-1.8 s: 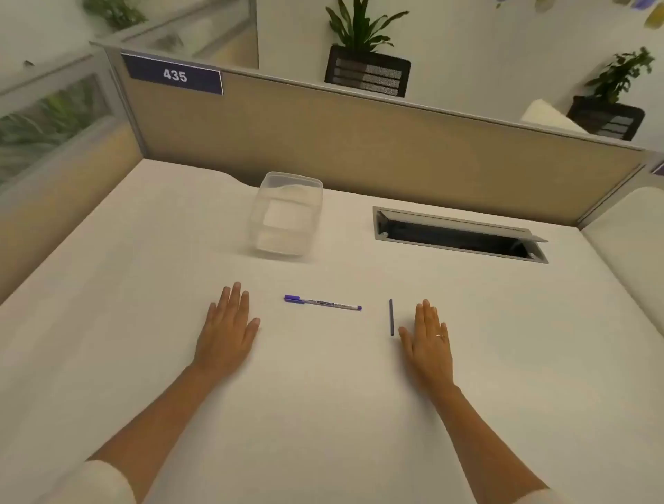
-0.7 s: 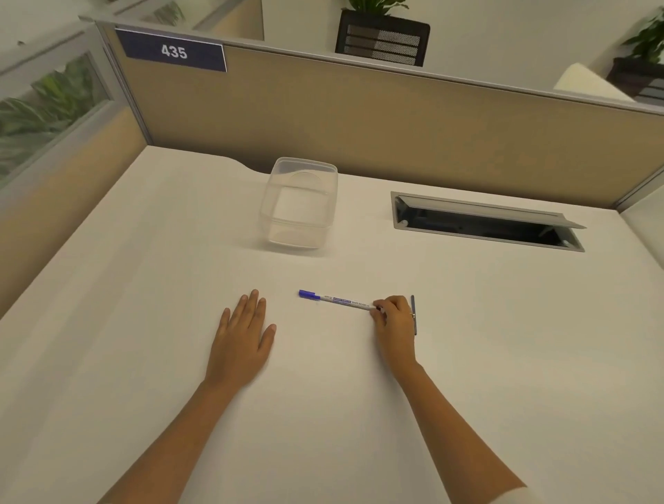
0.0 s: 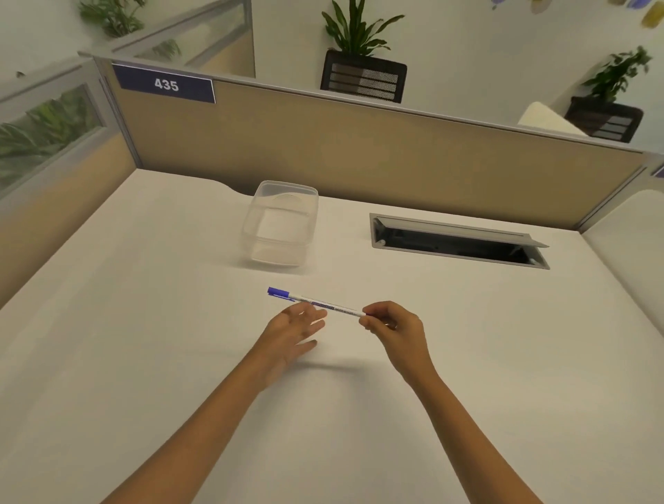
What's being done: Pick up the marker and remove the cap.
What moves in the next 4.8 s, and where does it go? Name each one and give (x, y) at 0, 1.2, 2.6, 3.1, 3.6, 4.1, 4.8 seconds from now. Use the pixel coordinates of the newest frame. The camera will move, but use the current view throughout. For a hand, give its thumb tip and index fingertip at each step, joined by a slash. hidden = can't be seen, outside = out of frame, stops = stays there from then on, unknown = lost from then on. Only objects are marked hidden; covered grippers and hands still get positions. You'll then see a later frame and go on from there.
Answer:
white and blue marker: (315, 303) (297, 294) (292, 292) (298, 293) (291, 292) (293, 291) (285, 294)
left hand: (315, 311)/(319, 308) (305, 289)/(310, 292) (300, 286)/(302, 287) (302, 285)/(306, 286) (296, 286)/(299, 285) (298, 285)/(301, 284) (289, 288)/(294, 287)
right hand: (362, 319)/(363, 314) (348, 303)/(354, 326) (344, 294)/(344, 320) (357, 291)/(364, 319) (354, 299)/(349, 301) (352, 304)/(349, 296) (363, 295)/(356, 307)

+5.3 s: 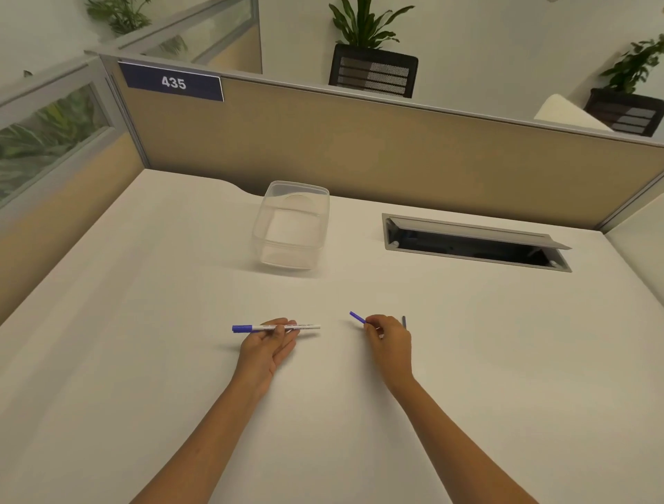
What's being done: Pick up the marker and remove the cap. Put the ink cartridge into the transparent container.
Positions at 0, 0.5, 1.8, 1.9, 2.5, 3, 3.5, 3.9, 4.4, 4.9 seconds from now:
white and blue marker: (276, 327) (272, 327) (250, 285) (249, 300) (244, 319) (243, 317) (235, 307) stops
dark blue ink cartridge: hidden hidden (304, 314) (304, 314) (304, 314) (302, 310) (296, 209) (294, 220) (295, 226) (314, 232)
left hand: (282, 328)/(289, 322) (276, 324)/(283, 320) (256, 280)/(262, 282) (254, 295)/(258, 297) (247, 314)/(252, 317) (246, 316)/(252, 316) (241, 307)/(245, 302) (240, 303)/(243, 297) (240, 302)/(244, 299) (246, 302)/(249, 301)
right hand: (371, 327)/(365, 324) (365, 327)/(369, 319) (363, 324)/(370, 312) (364, 327)/(371, 315) (362, 321)/(363, 313) (315, 314)/(312, 313) (302, 223)/(299, 225) (300, 225)/(301, 220) (305, 218)/(301, 216) (367, 240)/(363, 244)

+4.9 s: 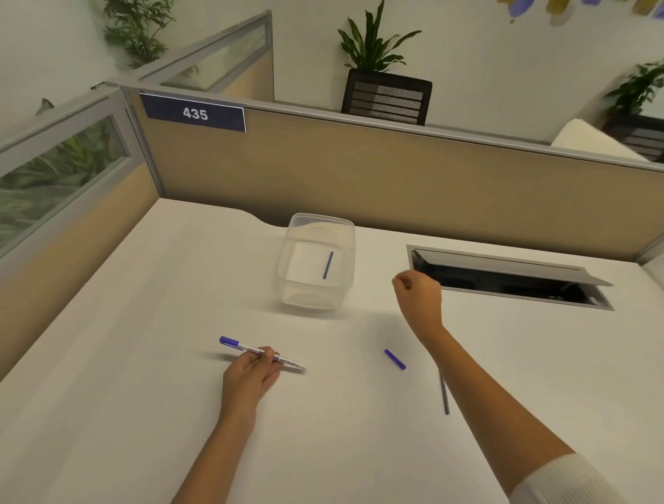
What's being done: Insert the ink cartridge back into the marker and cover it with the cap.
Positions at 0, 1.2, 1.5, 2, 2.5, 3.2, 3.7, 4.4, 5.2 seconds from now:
white and blue marker: (261, 353) (315, 379) (328, 379) (334, 380) (339, 370) (306, 385) (304, 396) (303, 394) (331, 375)
small blue end cap: (395, 360) (395, 360) (395, 360) (395, 360) (395, 359) (395, 359) (380, 389) (363, 398) (394, 378)
dark blue ink cartridge: (444, 392) (401, 375) (412, 369) (423, 370) hidden hidden hidden hidden hidden
left hand: (271, 352)/(273, 350) (321, 376)/(325, 375) (333, 375)/(341, 373) (339, 377)/(348, 374) (341, 367)/(351, 364) (313, 385)/(317, 378) (306, 394)/(311, 388) (307, 393)/(311, 390) (338, 372)/(340, 370)
right hand: (400, 281)/(396, 285) (422, 374)/(423, 362) (434, 370)/(435, 359) (431, 371)/(455, 365) (395, 359)/(396, 350) (404, 369)/(407, 361) (394, 396)/(390, 389) (380, 399)/(372, 400) (403, 376)/(398, 390)

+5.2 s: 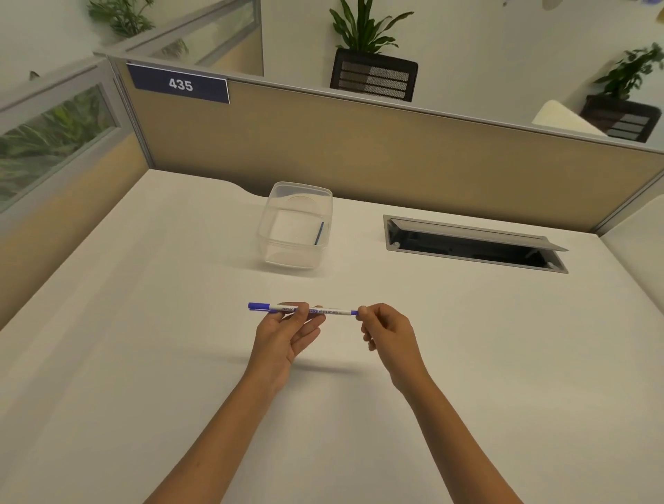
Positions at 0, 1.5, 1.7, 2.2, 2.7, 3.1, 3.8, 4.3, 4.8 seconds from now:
white and blue marker: (300, 310) (320, 289) (323, 286) (326, 278) (324, 274) (322, 274) (323, 277) (323, 277) (327, 297)
small blue end cap: (355, 313) (381, 295) (385, 294) (387, 283) (385, 280) (384, 277) hidden hidden hidden
left hand: (306, 306)/(308, 306) (324, 282)/(331, 283) (328, 279)/(333, 281) (330, 272)/(336, 273) (333, 268)/(336, 271) (327, 267)/(333, 268) (329, 270)/(334, 272) (328, 271)/(335, 272) (298, 290)/(294, 286)
right hand: (361, 309)/(356, 321) (384, 295)/(379, 298) (388, 289)/(379, 303) (391, 284)/(387, 284) (387, 278)/(380, 285) (385, 280)/(384, 278) (386, 276)/(381, 283) (383, 282)/(379, 280) (378, 302)/(375, 300)

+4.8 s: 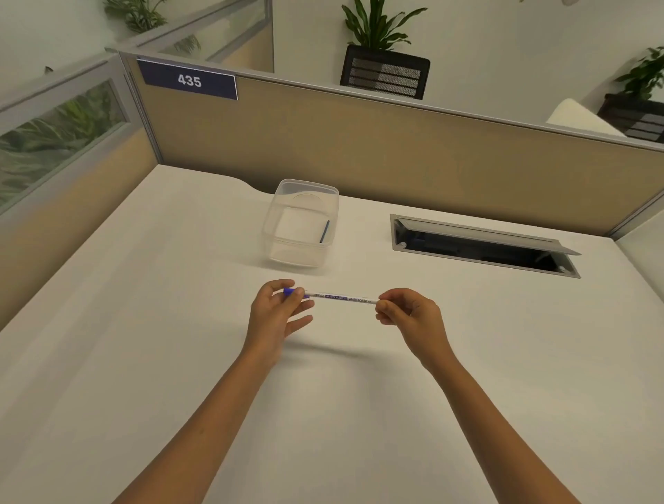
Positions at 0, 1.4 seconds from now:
white and blue marker: (330, 297) (334, 317)
left hand: (301, 289)/(297, 284) (293, 319)/(285, 298)
right hand: (381, 303)/(378, 301) (379, 331)/(391, 314)

